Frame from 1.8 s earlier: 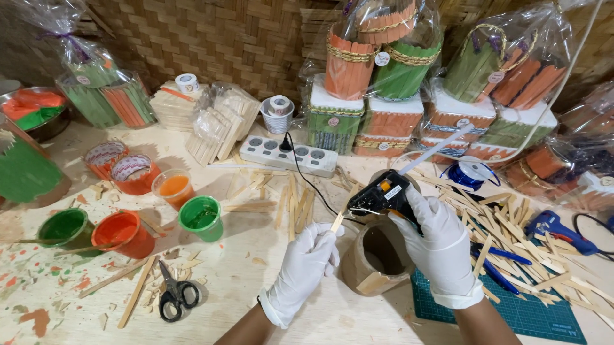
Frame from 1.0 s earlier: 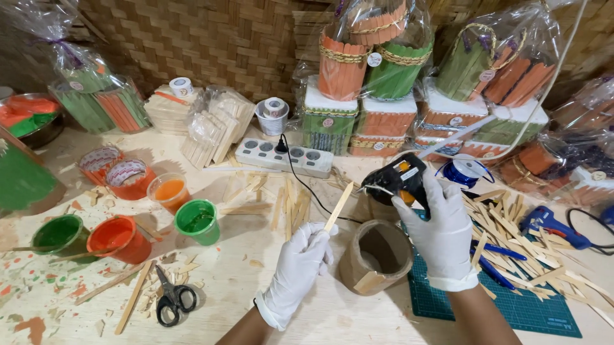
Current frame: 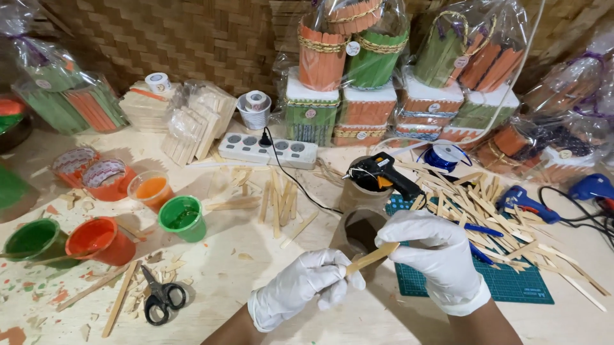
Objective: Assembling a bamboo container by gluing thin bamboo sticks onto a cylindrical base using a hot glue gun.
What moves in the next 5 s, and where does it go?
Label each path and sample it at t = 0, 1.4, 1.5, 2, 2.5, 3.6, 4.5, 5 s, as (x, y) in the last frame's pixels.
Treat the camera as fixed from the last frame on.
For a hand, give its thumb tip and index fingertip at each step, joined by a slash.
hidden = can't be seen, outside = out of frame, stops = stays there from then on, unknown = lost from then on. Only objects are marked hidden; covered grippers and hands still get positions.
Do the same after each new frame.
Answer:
thin bamboo stick: (370, 259) (365, 271) stops
thin bamboo stick: (300, 229) (300, 229) (300, 229) (300, 229) (300, 229) (300, 229) (307, 225) (306, 207)
left hand: (342, 269)/(344, 276) (371, 296)/(347, 214) (371, 296)/(346, 216) (367, 293)/(344, 220) (372, 291)/(348, 220) (369, 284)/(351, 231) (293, 237)/(282, 228) (301, 225)/(299, 219)
right hand: (388, 254)/(386, 236) (379, 264)/(373, 256) (378, 263)/(373, 255) (376, 260)/(369, 255) (375, 259)/(369, 253) (360, 268)/(368, 259) (415, 247)/(412, 230) (372, 188)/(397, 178)

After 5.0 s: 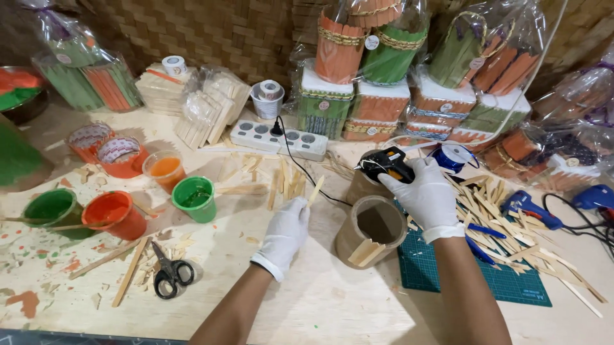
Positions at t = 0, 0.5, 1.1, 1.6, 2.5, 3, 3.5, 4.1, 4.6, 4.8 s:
black hot glue gun: (388, 165) (383, 159) (367, 170) (367, 169) (374, 165) (379, 158) (384, 164) stops
thin bamboo stick: (315, 193) (330, 192) (330, 201) (331, 200) (332, 196) (337, 186) (351, 190) (375, 231) (402, 256) (395, 254)
long translucent glue stick: hidden (418, 113) (405, 116) (406, 116) (414, 116) (427, 120) (413, 146) hidden hidden hidden
left hand: (308, 210)/(306, 205) (328, 206)/(329, 202) (331, 209)/(335, 205) (331, 209)/(335, 204) (330, 210)/(336, 203) (330, 209)/(334, 204) (335, 213)/(341, 208) (345, 236)/(357, 248) (349, 231)/(338, 192) (373, 265)/(348, 197)
right hand: (382, 177)/(407, 169) (382, 179)/(406, 152) (372, 187)/(388, 161) (378, 184)/(389, 161) (384, 182)/(395, 159) (390, 173)/(402, 154) (384, 176)/(405, 160) (400, 228)/(399, 216) (418, 235)/(415, 233) (405, 241)/(403, 239)

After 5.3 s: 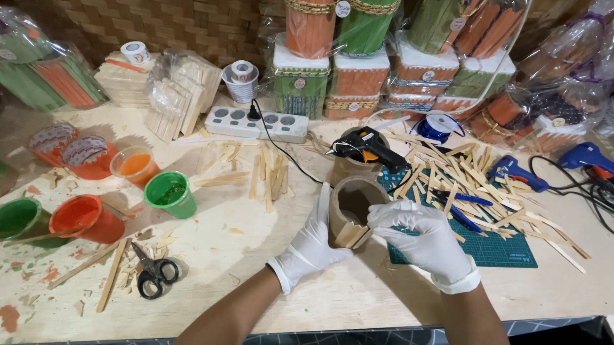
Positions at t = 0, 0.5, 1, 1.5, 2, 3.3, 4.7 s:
left hand: (364, 257)/(332, 192) (365, 257)/(343, 189) (362, 254)/(327, 191) (366, 254)/(331, 190) (366, 254)/(328, 190) (368, 252)/(328, 192) (366, 255)/(339, 181)
right hand: (371, 228)/(371, 225) (366, 230)/(368, 226) (366, 231)/(367, 227) (366, 227)/(369, 224) (367, 227)/(369, 226) (383, 225)/(375, 216) (352, 244)/(358, 226)

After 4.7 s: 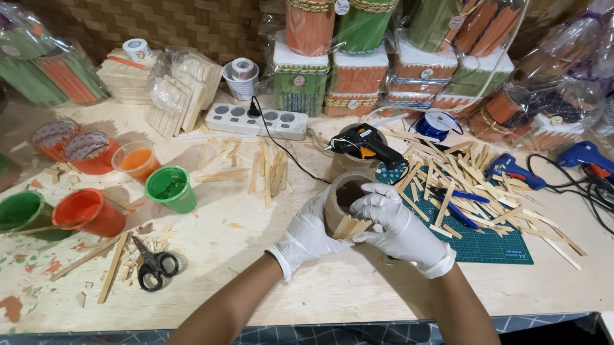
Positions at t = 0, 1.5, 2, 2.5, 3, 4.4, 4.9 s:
black hot glue gun: (364, 144) (364, 144) (364, 144) (364, 144) (364, 144) (348, 142) (347, 144)
thin bamboo stick: (359, 229) (358, 230) (359, 231) (343, 236) (343, 236) hidden hidden
thin bamboo stick: hidden hidden hidden hidden (255, 181) (310, 178) (309, 180)
left hand: (364, 251)/(337, 177) (367, 246)/(335, 177) (360, 254)/(330, 182) (308, 222)/(302, 200) (257, 200)/(258, 195) (312, 189)/(317, 196) (311, 189)/(319, 193)
right hand: (349, 239)/(355, 221) (351, 237)/(358, 221) (354, 241)/(353, 219) (361, 233)/(354, 216) (350, 231)/(346, 212) (354, 160)/(367, 129) (357, 158)/(366, 131)

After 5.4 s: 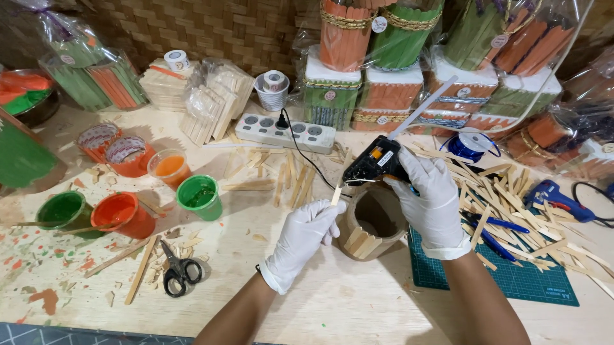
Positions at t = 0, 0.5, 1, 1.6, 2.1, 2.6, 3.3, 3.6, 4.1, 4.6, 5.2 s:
black hot glue gun: (378, 161) (379, 160) (386, 156) (388, 153) (395, 158) stops
thin bamboo stick: (336, 196) (337, 195) (339, 191) (341, 186) (329, 169) (321, 164) (322, 165) (322, 165) (401, 227) (477, 199) (476, 194)
long translucent glue stick: (423, 107) (426, 108) (439, 105) (454, 113) (427, 128) (423, 142) stops
left hand: (338, 207)/(344, 215) (340, 207)/(346, 212) (339, 209)/(345, 215) (341, 210)/(346, 217) (328, 201)/(337, 197) (321, 198)/(329, 191) (322, 199)/(330, 192) (322, 200)/(331, 193) (365, 226)/(372, 227) (441, 210)/(441, 193) (448, 206)/(443, 177)
right hand: (389, 176)/(401, 153) (393, 176)/(404, 150) (398, 169)/(411, 144) (401, 166)/(414, 146) (396, 172)/(419, 147) (433, 146)/(453, 117) (426, 144)/(453, 137) (417, 143)/(445, 133) (424, 141)/(446, 132) (443, 133)/(442, 125) (444, 138)/(441, 124)

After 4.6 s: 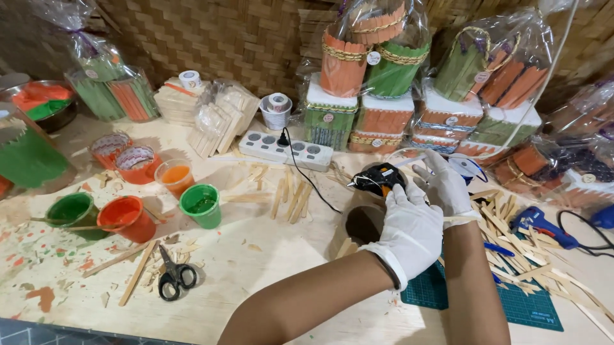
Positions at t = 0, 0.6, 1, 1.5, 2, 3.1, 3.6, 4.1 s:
thin bamboo stick: (459, 218) (459, 214) (457, 212) (455, 210) (455, 209) (455, 201) (459, 211) (458, 208)
long translucent glue stick: (413, 161) (412, 162) (410, 161) (409, 162) (409, 161) (414, 167) (416, 169) (420, 171)
left hand: (426, 228)/(427, 212) (434, 225)/(430, 197) (428, 230)/(428, 203) (428, 228)/(429, 204) (429, 228)/(431, 203) (432, 219)/(434, 199) (440, 216)/(436, 210) (444, 216)/(436, 204)
right hand: (431, 157)/(431, 150) (432, 162)/(429, 149) (429, 166)/(425, 149) (428, 185)/(424, 149) (428, 167)/(424, 149) (427, 161)/(428, 158) (432, 166)/(431, 164) (441, 168)/(440, 170)

